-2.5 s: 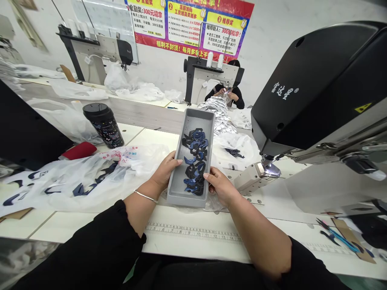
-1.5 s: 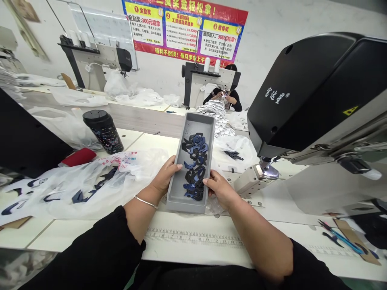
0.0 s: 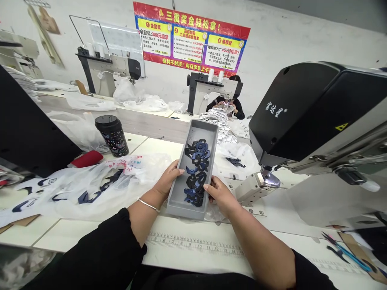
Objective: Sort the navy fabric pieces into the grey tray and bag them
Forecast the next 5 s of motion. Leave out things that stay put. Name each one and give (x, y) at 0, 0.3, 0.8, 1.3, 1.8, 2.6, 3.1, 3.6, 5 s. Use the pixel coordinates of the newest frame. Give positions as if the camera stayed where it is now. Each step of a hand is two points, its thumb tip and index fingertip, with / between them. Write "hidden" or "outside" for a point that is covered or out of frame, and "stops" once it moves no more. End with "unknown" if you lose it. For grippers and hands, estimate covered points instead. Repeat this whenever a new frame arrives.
right hand: (204, 183)/(203, 176) (209, 177)/(214, 162) (205, 169)/(206, 162) (204, 164)/(204, 163) (208, 160)/(210, 163) (211, 158)/(212, 162) (212, 158)/(212, 162) (212, 157)/(213, 162) (213, 157)/(216, 159)

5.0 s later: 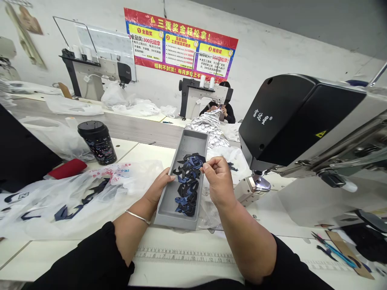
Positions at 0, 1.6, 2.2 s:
grey rectangular tray: (185, 178) (194, 166) (198, 164)
pile of navy fabric pieces: (189, 183) (192, 175) (194, 176)
left hand: (176, 175)/(179, 168) (176, 170)/(186, 170) (183, 182)/(190, 174)
right hand: (205, 164)/(208, 165) (208, 160)/(207, 155) (210, 159)/(213, 152)

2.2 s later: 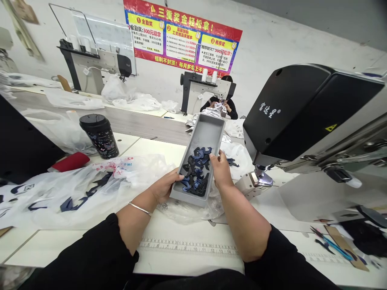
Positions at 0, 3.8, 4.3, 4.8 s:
grey rectangular tray: (200, 159) hidden (85, 200) (7, 248)
pile of navy fabric pieces: (197, 171) hidden (108, 211) (56, 250)
white plastic bag with print: hidden hidden (345, 201) (239, 199)

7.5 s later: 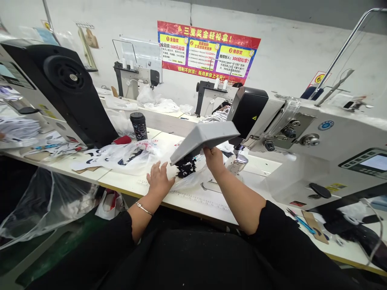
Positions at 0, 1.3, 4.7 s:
grey rectangular tray: (204, 142) (214, 126) (169, 129)
pile of navy fabric pieces: (186, 168) (186, 168) (187, 179)
white plastic bag with print: (190, 172) (185, 177) (193, 175)
left hand: (174, 176)/(167, 163) (171, 170)/(162, 157) (177, 178)/(172, 154)
right hand: (205, 146)/(203, 152) (212, 133)/(211, 139) (202, 186)/(201, 186)

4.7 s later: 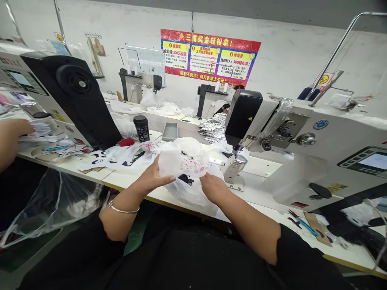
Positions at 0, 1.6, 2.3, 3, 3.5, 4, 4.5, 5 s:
white plastic bag with print: (190, 173) (208, 202) (226, 211) (232, 210) (226, 205) (216, 197) (214, 202) (210, 201)
left hand: (176, 177)/(172, 154) (206, 193)/(205, 190) (221, 179)/(224, 174) (226, 183)/(236, 177) (201, 162)/(206, 163) (204, 171)/(204, 169) (213, 198)/(213, 169) (204, 206)/(204, 172)
right hand: (202, 185)/(201, 186) (217, 165)/(213, 166) unknown

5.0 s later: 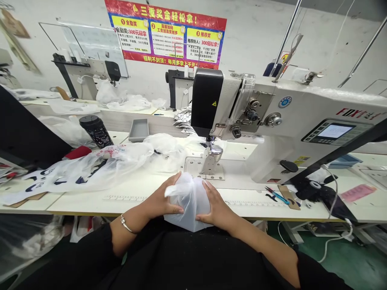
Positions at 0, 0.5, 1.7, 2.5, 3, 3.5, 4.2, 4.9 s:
white plastic bag with print: (189, 202) (188, 200) (192, 199) (192, 190) (198, 188) (193, 192) (192, 187) (197, 188)
left hand: (182, 211)/(179, 173) (186, 208)/(187, 179) (195, 203)/(192, 187) (195, 188)/(195, 182) (192, 205)/(188, 174) (198, 214)/(199, 183) (201, 207)/(200, 182) (195, 197)/(199, 184)
right hand: (197, 219)/(203, 183) (195, 212)/(202, 181) (192, 202)/(192, 190) (194, 190)/(193, 186) (204, 198)/(212, 173) (194, 208)/(198, 182) (193, 196)/(195, 180) (189, 201)/(193, 181)

